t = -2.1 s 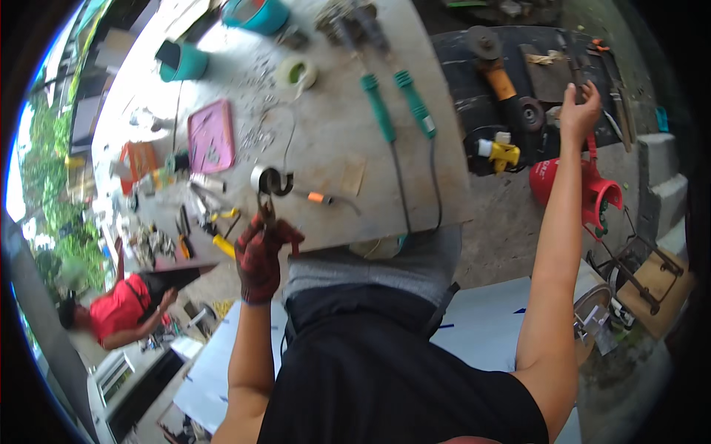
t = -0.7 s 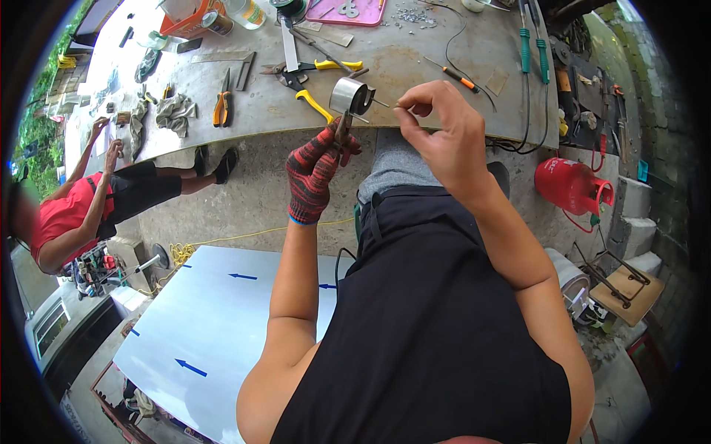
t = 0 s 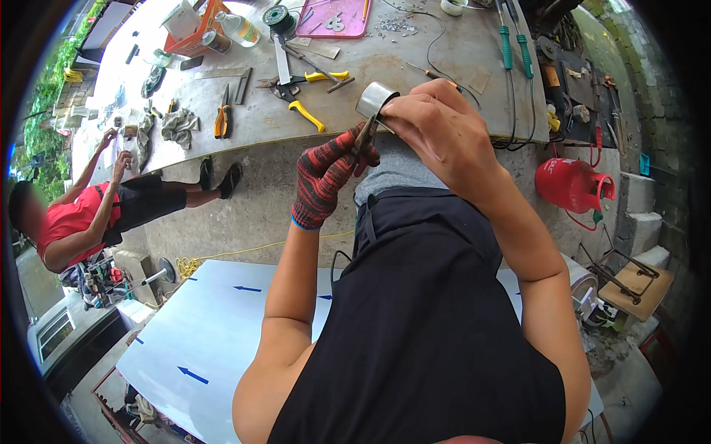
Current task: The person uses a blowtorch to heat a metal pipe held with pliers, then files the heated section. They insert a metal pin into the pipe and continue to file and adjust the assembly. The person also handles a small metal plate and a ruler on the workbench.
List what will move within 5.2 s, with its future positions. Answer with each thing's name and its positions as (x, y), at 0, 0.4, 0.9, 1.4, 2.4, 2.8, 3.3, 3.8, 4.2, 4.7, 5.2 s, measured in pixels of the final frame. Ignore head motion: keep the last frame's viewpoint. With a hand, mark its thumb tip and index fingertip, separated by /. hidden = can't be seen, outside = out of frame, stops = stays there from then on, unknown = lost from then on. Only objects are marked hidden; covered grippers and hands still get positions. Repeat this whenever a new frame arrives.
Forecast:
red-handled pliers: (364, 141) (357, 138) (352, 119) (355, 82) (356, 52) (360, 60) (363, 60) (361, 58) (364, 59) (363, 60) (354, 59)
curved metal piece with pins: (377, 101) (373, 98) (368, 82) (369, 47) (367, 19) (369, 25) (371, 25) (371, 24) (374, 25) (374, 27) (366, 22)
thin flat metal strip: (474, 8) (474, 8) (474, 8) (464, 11) (479, 19) (468, 32) (473, 32) (478, 26) (479, 27) (480, 27) outside
left hand: (349, 163)/(360, 130) (342, 157)/(355, 123) (339, 138)/(352, 108) (345, 97)/(353, 77) (344, 64)/(348, 47) (349, 75)/(352, 54) (349, 79)/(354, 54) (350, 75)/(355, 54) (354, 74)/(359, 54) (353, 76)/(359, 57) (342, 71)/(354, 53)
right hand: (400, 124)/(396, 112) (434, 125)/(447, 113) (486, 57)/(498, 51) (463, 11)/(481, 11) (522, 36)/(516, 34) (513, 50)/(510, 44) (516, 59)/(516, 48) (521, 55)/(522, 43) (516, 52)/(517, 41) (520, 53)/(520, 44) (545, 19)/(543, 17)

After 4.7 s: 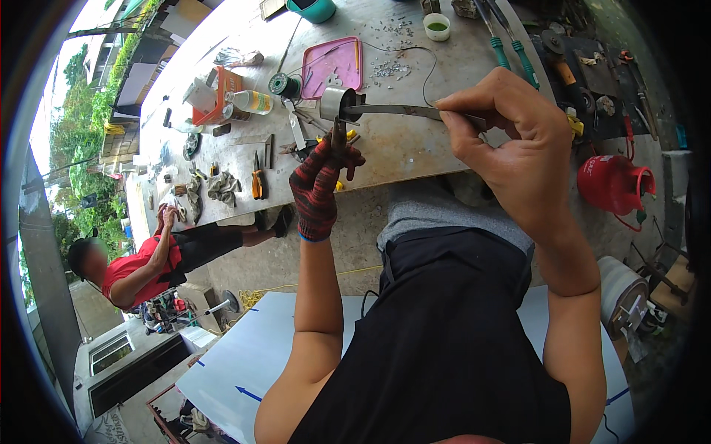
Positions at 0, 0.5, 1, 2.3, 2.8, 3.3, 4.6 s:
red-handled pliers: (339, 142) (330, 143) (324, 143) (326, 135) (324, 143) (329, 156) (341, 163)
curved metal piece with pins: (340, 105) (331, 104) (327, 106) (328, 101) (325, 111) (331, 121) (349, 126)
thin flat metal strip: (400, 110) (457, 17) (461, 14) (454, 28) stops
large green-handled soldering iron: (514, 38) hidden hidden (513, 36) (506, 96) (467, 168) (472, 173)
left hand: (331, 163)/(337, 137) (320, 162)/(331, 135) (315, 162)/(328, 137) (318, 152)/(327, 129) (317, 166)/(325, 142) (321, 178)/(323, 147) (330, 187)/(335, 154)
right hand: (456, 118)/(451, 109) (511, 28)/(510, 25) (479, 14)/(481, 12) (525, 63)/(531, 54) (566, 155)/(561, 123) (542, 227)/(532, 193) (555, 232)/(535, 196)

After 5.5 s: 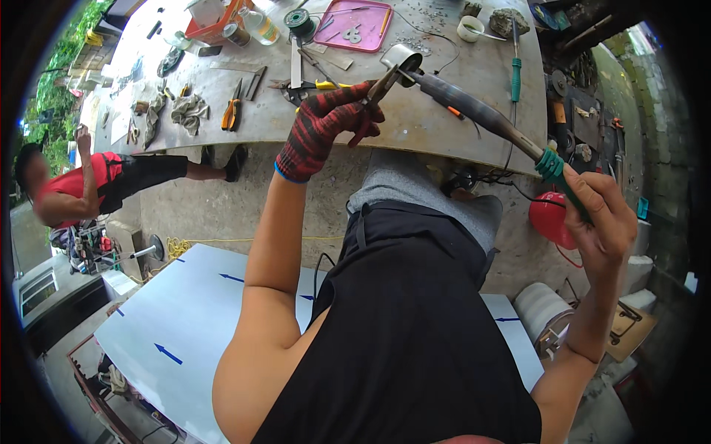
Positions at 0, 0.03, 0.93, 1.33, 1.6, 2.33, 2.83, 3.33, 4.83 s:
red-handled pliers: (374, 97) (374, 97) (377, 98) (382, 86) (375, 81) (365, 89) (371, 89) (370, 79) (353, 90)
curved metal piece with pins: (401, 62) (402, 62) (410, 57) (409, 45) (400, 42) (385, 53) (394, 55) (397, 39) (377, 59)
large green-handled soldering iron: (510, 131) (512, 131) (522, 125) (530, 128) (531, 134) (517, 146) (515, 144) (533, 129) (595, 90)
left hand: (353, 107)/(369, 85) (353, 106)/(370, 85) (357, 99)/(378, 84) (359, 99)/(376, 74) (352, 98)/(373, 69) (341, 106)/(367, 86) (347, 107)/(367, 82) (347, 92)/(366, 72) (331, 104)/(363, 88)
right hand: (573, 201)/(571, 168) (575, 200)/(572, 168) (594, 199)/(589, 166) (598, 208)/(597, 174) (599, 216)/(601, 182) (580, 232)/(589, 193) (577, 225)/(580, 185) (594, 214)/(596, 174) (590, 134)/(601, 123)

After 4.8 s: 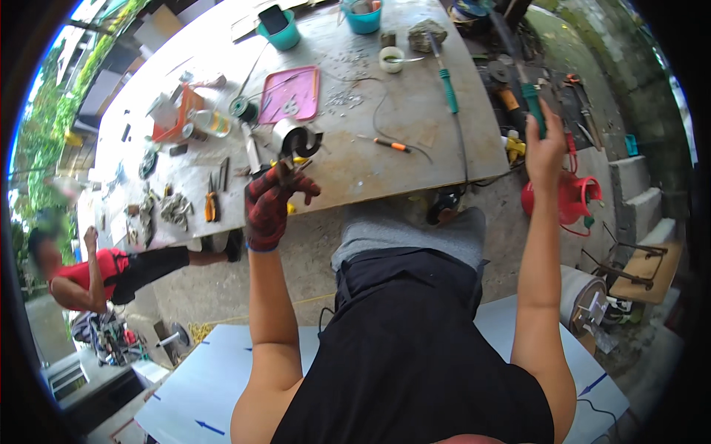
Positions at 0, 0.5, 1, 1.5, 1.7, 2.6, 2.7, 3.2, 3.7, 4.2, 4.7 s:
red-handled pliers: (286, 174) (284, 168) (296, 163) (341, 150) (346, 160) (344, 176) (334, 174) (327, 168) (301, 166) (290, 161) (288, 155)
curved metal piece with pins: (297, 139) (292, 134) (310, 128) (366, 112) (372, 126) (376, 136) (363, 135) (344, 132) (308, 131) (295, 127) (292, 121)
large green-handled soldering iron: (521, 69) (462, 65) stops
left hand: (270, 193)/(294, 169) (270, 186)/(293, 165) (278, 187)/(300, 158) (315, 168)/(351, 146) (324, 181)/(352, 153) (314, 194)/(357, 171) (306, 193)/(351, 174) (305, 190)/(333, 169) (288, 181)/(305, 160) (280, 175)/(297, 156) (279, 173)/(291, 149)
right hand: (533, 117)/(540, 100) (471, 91)/(476, 78) (472, 89)/(486, 77) (388, 156)/(384, 65) (373, 163)/(356, 87) (397, 181)/(399, 75) (429, 164)/(437, 69) (492, 112)/(507, 77) (479, 102)/(484, 97) (457, 96)/(465, 88) (474, 92)/(479, 82)

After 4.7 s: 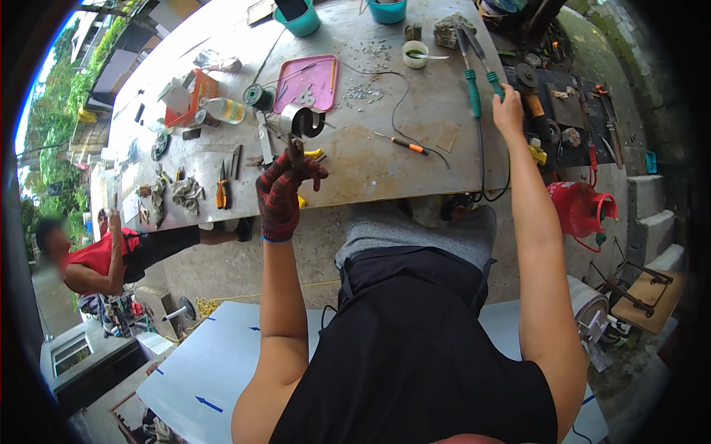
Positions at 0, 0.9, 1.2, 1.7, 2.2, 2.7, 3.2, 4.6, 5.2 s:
red-handled pliers: (297, 157) (297, 176) (301, 178) (303, 178) (303, 178) (310, 170) (311, 160) stops
curved metal piece with pins: (302, 121) (302, 140) (306, 142) (310, 144) (310, 143) (317, 130) (324, 116) stops
large green-handled soldering iron: (487, 67) (399, 211) (387, 217) (384, 223) (379, 232) (398, 206) (425, 171) (435, 171) (435, 169)
left hand: (286, 176)/(300, 149) (286, 196)/(294, 165) (290, 198)/(294, 166) (292, 199)/(301, 172) (292, 199)/(301, 169) (293, 192)/(303, 160) (292, 175)/(309, 146) stops
right hand: (497, 94)/(502, 84) (512, 253)/(497, 220) (506, 258)/(485, 225) (500, 261)/(481, 228) (500, 272)/(478, 235) (520, 247)/(493, 215) (550, 225)/(525, 192) (568, 225)/(536, 200) (565, 232)/(543, 188)

